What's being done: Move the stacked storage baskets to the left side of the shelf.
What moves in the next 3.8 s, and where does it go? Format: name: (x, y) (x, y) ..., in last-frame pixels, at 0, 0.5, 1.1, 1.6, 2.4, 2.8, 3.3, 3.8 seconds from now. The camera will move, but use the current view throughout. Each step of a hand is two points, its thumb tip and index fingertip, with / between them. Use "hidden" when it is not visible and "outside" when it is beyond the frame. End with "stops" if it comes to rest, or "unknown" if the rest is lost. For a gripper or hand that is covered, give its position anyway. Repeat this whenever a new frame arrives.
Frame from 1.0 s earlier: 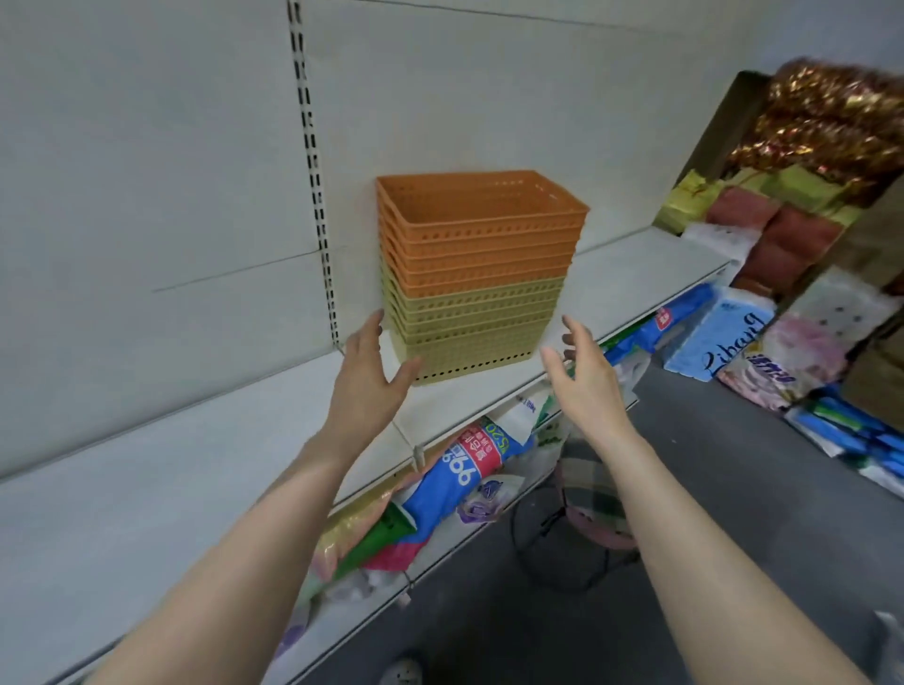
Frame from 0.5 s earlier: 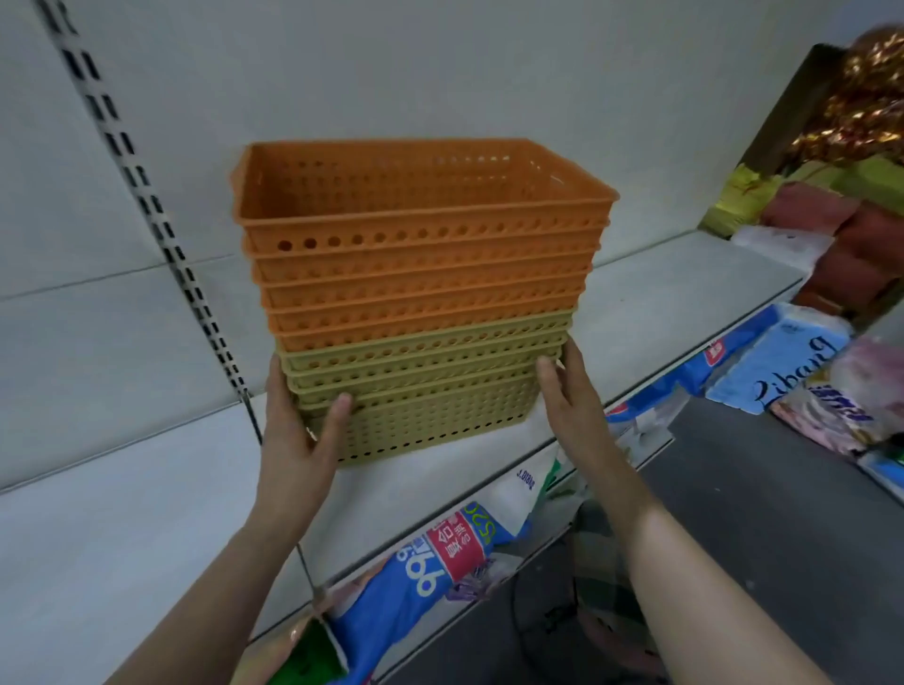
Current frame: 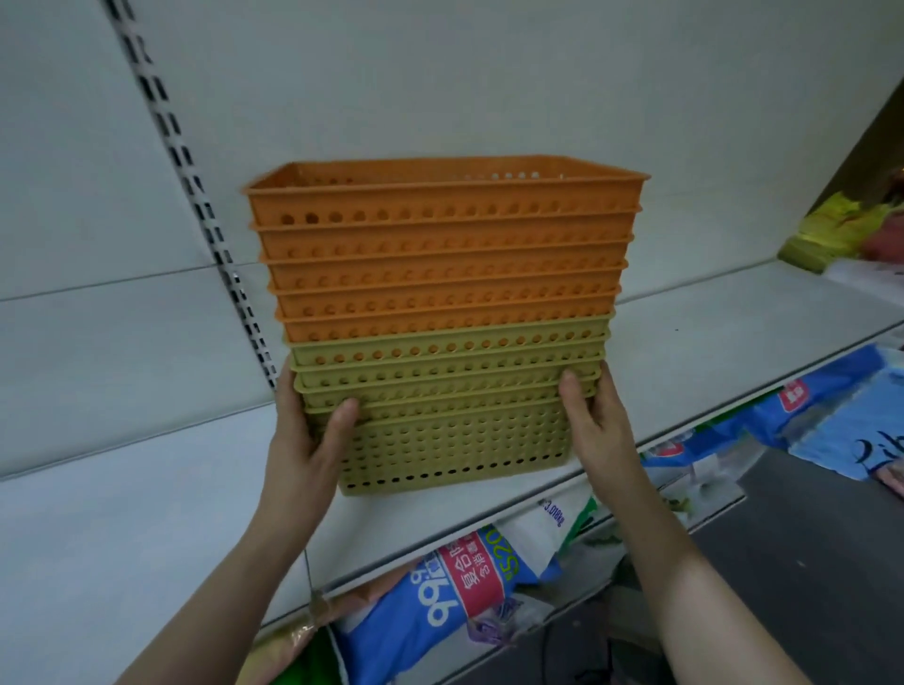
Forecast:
stack of orange and green storage baskets: (449, 328) (492, 298) hidden hidden hidden hidden hidden hidden
left hand: (349, 402)/(318, 352) (225, 462)/(163, 355) unknown
right hand: (565, 370)/(569, 341) (751, 371)/(702, 298) unknown

